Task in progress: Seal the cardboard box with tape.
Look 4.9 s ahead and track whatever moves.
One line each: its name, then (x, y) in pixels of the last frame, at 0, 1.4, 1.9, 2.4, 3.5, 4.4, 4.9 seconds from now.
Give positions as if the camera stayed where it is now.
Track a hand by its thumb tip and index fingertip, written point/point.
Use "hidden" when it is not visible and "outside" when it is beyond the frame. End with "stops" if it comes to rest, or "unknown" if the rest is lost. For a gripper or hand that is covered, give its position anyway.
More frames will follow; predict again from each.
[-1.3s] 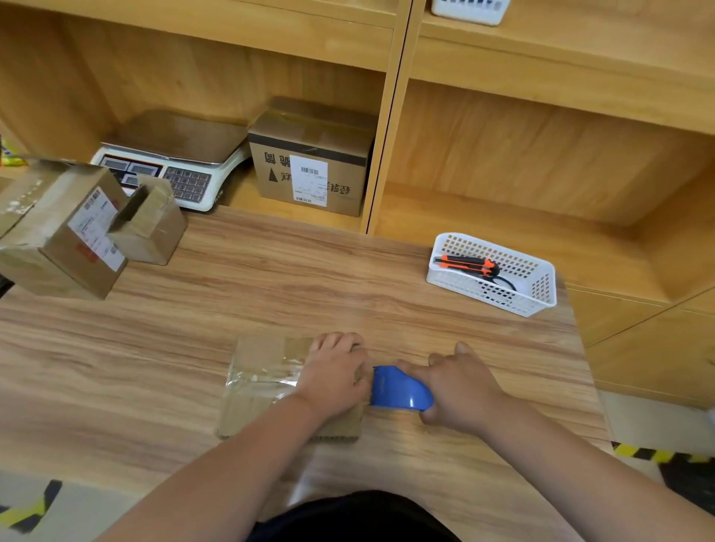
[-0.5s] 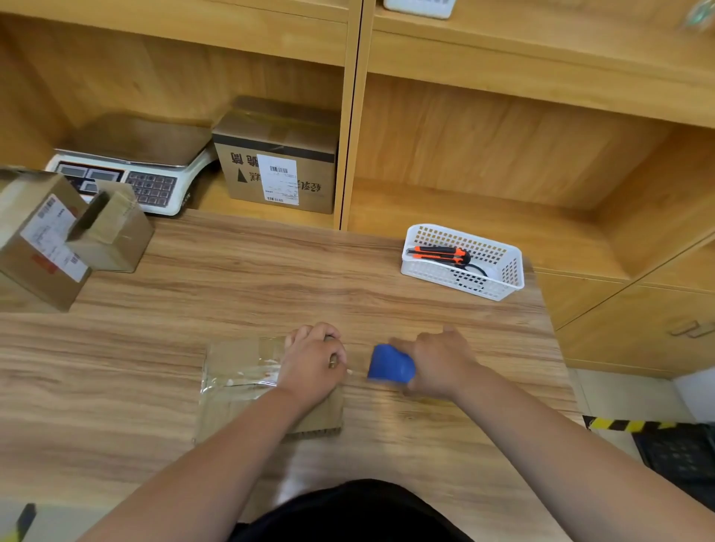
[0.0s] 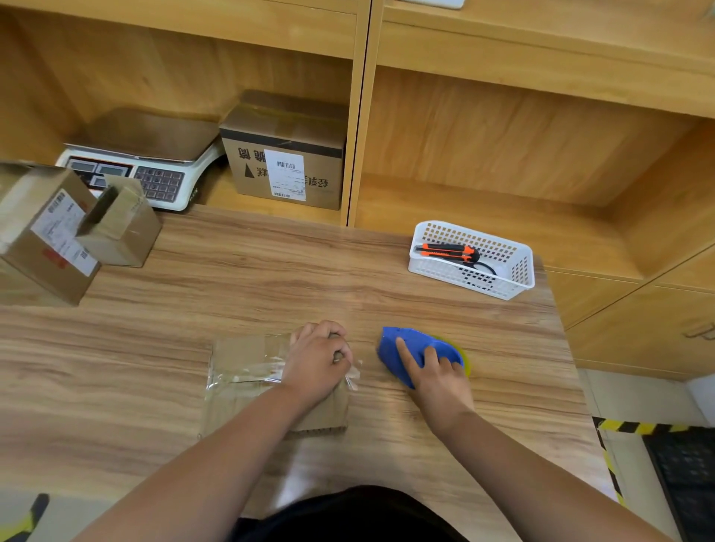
small taped cardboard box with red mark: (277, 384) (273, 379) (272, 349) (266, 346) stops
left hand: (346, 355)/(349, 362) (299, 375)/(278, 338) (294, 365)/(295, 326) (231, 351)/(216, 318) (205, 329)/(207, 318) (214, 323)/(210, 323) (225, 332)/(218, 343)
right hand: (431, 406)/(412, 347) (348, 365)/(345, 347) (300, 365)/(318, 347) (294, 364)/(323, 346) (276, 351)/(309, 331) (305, 347)/(328, 333) (318, 329)/(317, 353)

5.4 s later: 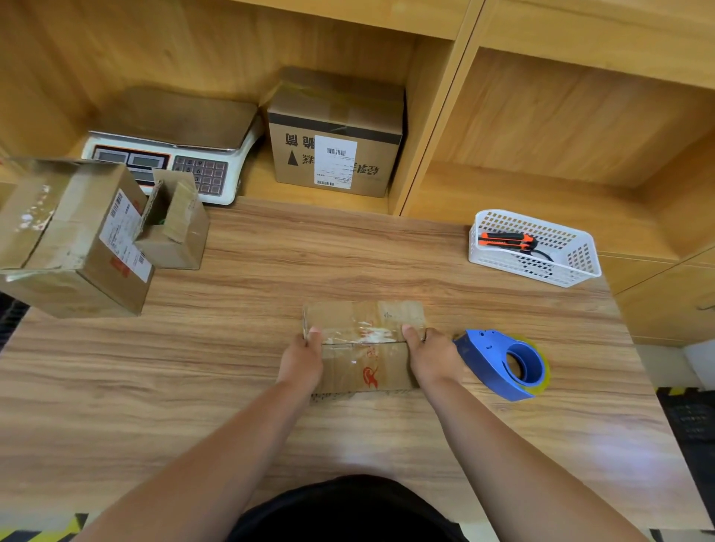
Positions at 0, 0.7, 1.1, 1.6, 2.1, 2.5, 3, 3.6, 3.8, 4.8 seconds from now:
small taped cardboard box with red mark: (365, 346) (362, 325) (366, 322) (362, 325) (366, 334) (365, 338) (366, 338) (361, 340) (362, 340) (360, 346)
left hand: (313, 325)/(308, 336) (311, 326)/(317, 332) (319, 278)/(283, 271) (375, 311)/(359, 232) (375, 315)/(377, 283) (370, 280)/(370, 290) (362, 273)/(375, 284) (360, 273)/(374, 284) (357, 273)/(370, 286) (368, 284)/(367, 290)
right hand: (409, 321)/(420, 342) (421, 286)/(422, 270) (369, 294)/(363, 280) (367, 316)/(404, 254) (370, 309)/(384, 292) (371, 283)/(388, 298) (384, 293)/(388, 296) (351, 327)/(384, 294) (357, 291)/(392, 298) (351, 338)/(384, 291)

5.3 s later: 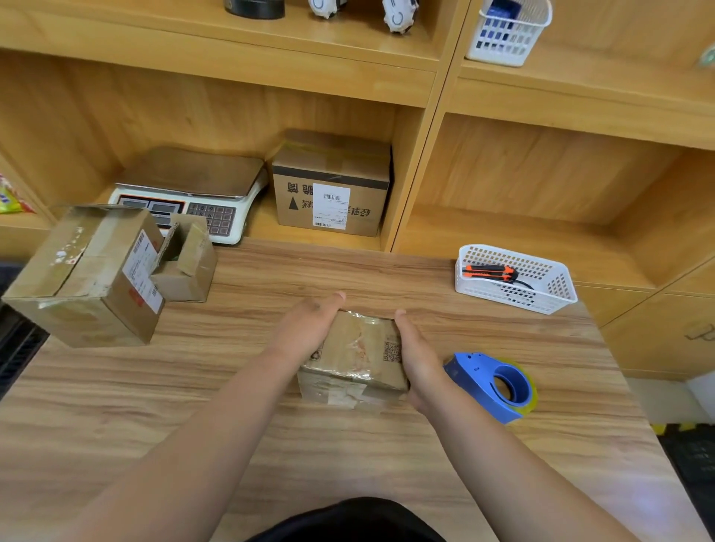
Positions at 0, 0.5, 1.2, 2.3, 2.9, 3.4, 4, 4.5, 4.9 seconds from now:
small taped cardboard box with red mark: (353, 358) (353, 350) (353, 340) (351, 346) (356, 354) (347, 350) stops
left hand: (341, 287)/(334, 311) (330, 370)/(326, 320) (342, 379)/(319, 329) (336, 381)/(316, 329) (331, 384)/(326, 331) (308, 347)/(306, 303) (328, 343)/(306, 346) (304, 338)/(298, 351) (298, 339)/(299, 354)
right hand: (392, 309)/(377, 319) (362, 383)/(379, 348) (345, 360)/(386, 326) (332, 362)/(382, 295) (360, 317)/(387, 306) (376, 325)/(401, 327) (345, 338)/(397, 316) (394, 327)/(390, 337) (386, 317)/(389, 336)

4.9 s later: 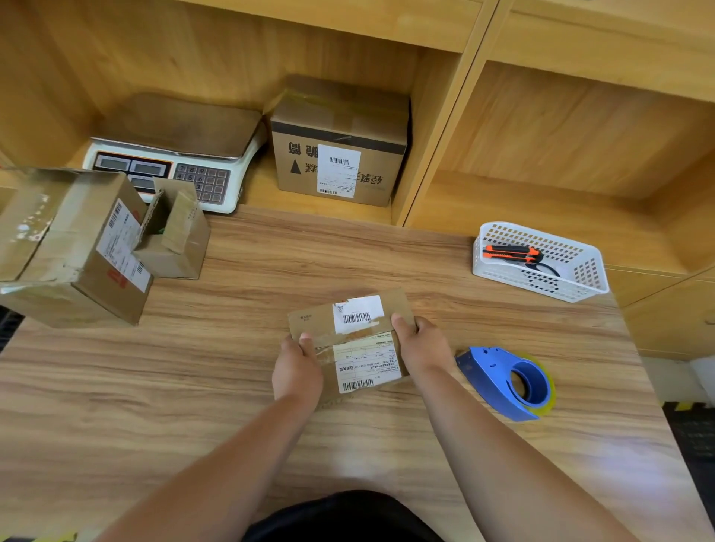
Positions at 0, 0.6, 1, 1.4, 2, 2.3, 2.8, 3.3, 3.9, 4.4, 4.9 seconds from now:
small taped cardboard box with red mark: (355, 346) (350, 345) (349, 322) (340, 336) (347, 339) stops
left hand: (300, 333)/(300, 347) (292, 333)/(294, 338) (296, 301)/(239, 287) (334, 307)/(326, 251) (355, 338)/(351, 277) (356, 315)/(350, 283) (346, 286)/(343, 295) (350, 279)/(354, 297) (350, 279)/(341, 298) (348, 287)/(347, 288) (332, 284)/(333, 300)
right hand: (398, 310)/(401, 329) (403, 315)/(397, 317) (366, 289)/(373, 255) (351, 312)/(363, 268) (347, 327)/(363, 280) (353, 312)/(364, 283) (362, 298)/(360, 290) (342, 291)/(375, 300) (368, 290)/(366, 296) (364, 297)/(366, 296) (384, 294)/(374, 302)

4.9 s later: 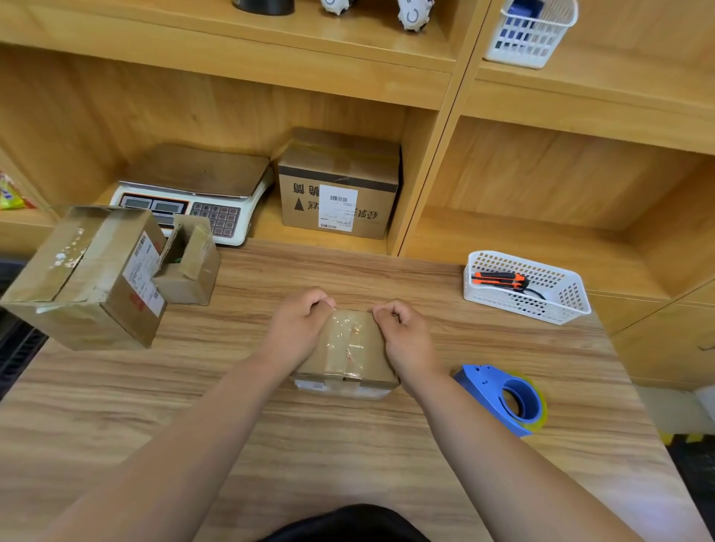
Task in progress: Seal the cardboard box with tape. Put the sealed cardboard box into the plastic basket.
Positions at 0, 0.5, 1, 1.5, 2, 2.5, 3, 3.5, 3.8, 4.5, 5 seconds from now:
small taped cardboard box with red mark: (347, 352) (360, 346) (365, 354) (364, 356) (361, 358) (359, 363) (358, 364) (361, 365) (360, 366) (366, 376) (245, 485)
left hand: (331, 299)/(333, 314) (323, 329)/(320, 319) (332, 373)/(307, 343) (331, 373)/(314, 344) (328, 375)/(316, 343) (346, 358)/(311, 351) (337, 355)/(316, 353) (324, 352)/(313, 357) (321, 353)/(312, 356) (323, 389)/(320, 394) outside/(157, 527)
right hand: (378, 308)/(369, 315) (356, 363)/(354, 366) (355, 386)/(343, 376) (360, 361)/(352, 353) (392, 338)/(390, 323) (356, 351)/(413, 318) (376, 335)/(420, 321) (404, 323)/(409, 333) (412, 333)/(406, 342) (419, 344)/(412, 350) (309, 425)/(303, 429)

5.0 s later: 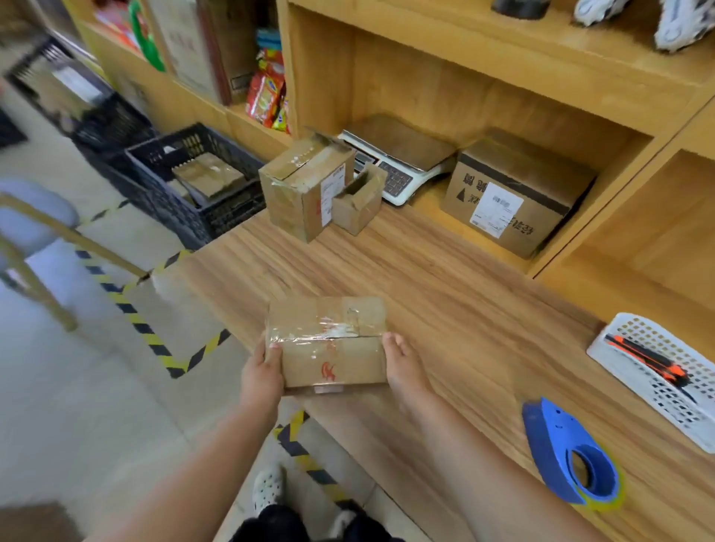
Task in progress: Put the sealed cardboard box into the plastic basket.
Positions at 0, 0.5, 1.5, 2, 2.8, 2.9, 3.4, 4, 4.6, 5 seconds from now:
small taped cardboard box with red mark: (327, 342) (164, 312) (82, 185) (144, 159) (207, 159) (212, 166) (223, 187) (233, 199) stops
left hand: (271, 341)/(274, 329) (82, 328)/(88, 315) (12, 166)/(12, 161) (91, 140)/(96, 140) (187, 154)/(190, 161) (193, 162)/(196, 167) (210, 187)/(214, 183) (213, 196)/(219, 195) (198, 163)/(205, 171) (183, 116)/(192, 125)
right hand: (385, 335)/(378, 340) (211, 287)/(212, 287) (115, 172)/(135, 178) (162, 148)/(181, 151) (214, 133)/(231, 131) (217, 143)/(234, 139) (227, 167)/(241, 161) (237, 186)/(249, 179) (227, 163)/(231, 164) (199, 116)/(205, 119)

